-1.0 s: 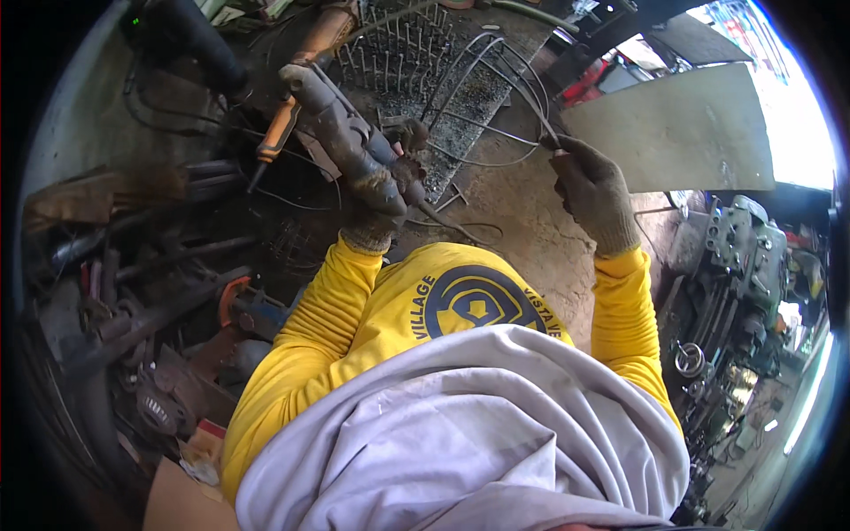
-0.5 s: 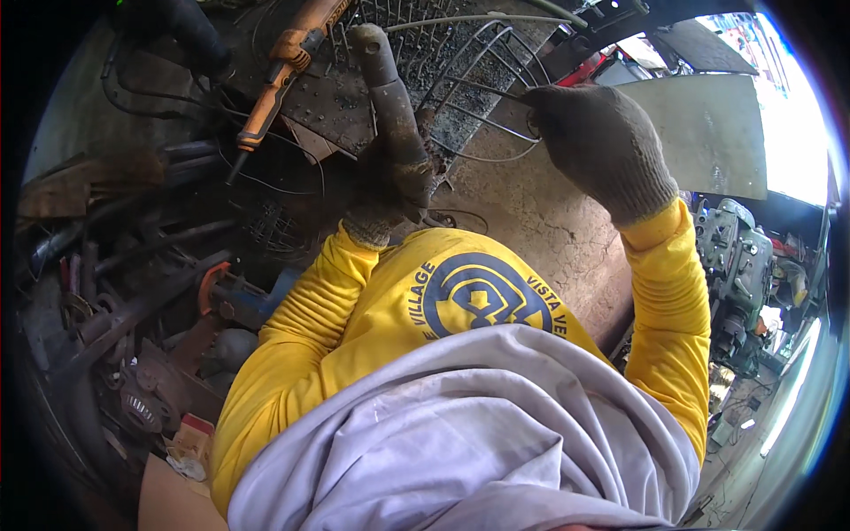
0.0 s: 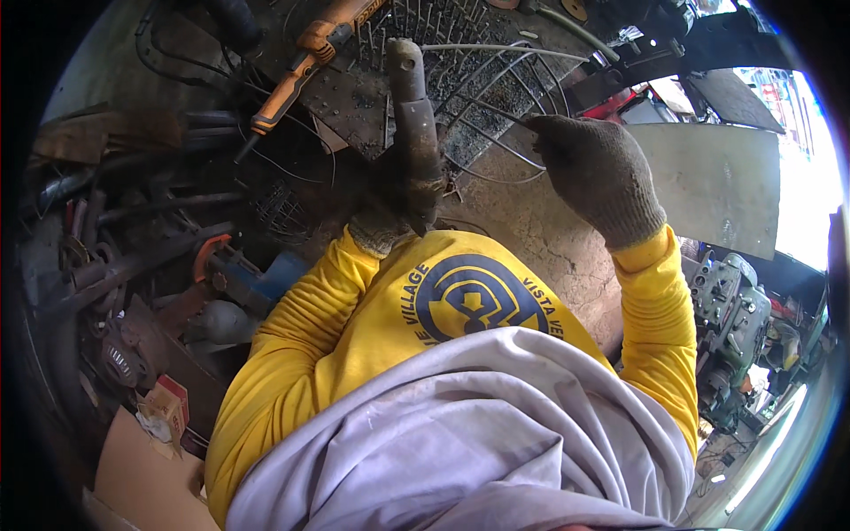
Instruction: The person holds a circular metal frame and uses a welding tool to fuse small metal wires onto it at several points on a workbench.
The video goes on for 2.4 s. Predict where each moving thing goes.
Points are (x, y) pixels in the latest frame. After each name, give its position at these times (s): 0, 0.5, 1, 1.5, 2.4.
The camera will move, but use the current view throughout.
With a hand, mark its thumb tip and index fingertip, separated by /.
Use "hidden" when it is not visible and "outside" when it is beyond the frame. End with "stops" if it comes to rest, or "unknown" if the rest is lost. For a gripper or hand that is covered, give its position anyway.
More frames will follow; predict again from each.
welding electrode holder with rod: (414, 130) (407, 133) (324, 147) (392, 151) (440, 158)
circular metal wire frame: (502, 113) (499, 110) (521, 106) (550, 128) (563, 131)
left hand: (391, 151)/(419, 131) (386, 164)/(410, 141) (386, 174)/(384, 153) (436, 214)/(437, 178) (421, 166)/(449, 172)
right hand: (548, 140)/(534, 127) (540, 149)/(528, 131) (546, 157)/(542, 144) (586, 181)/(584, 162) (600, 186)/(596, 168)

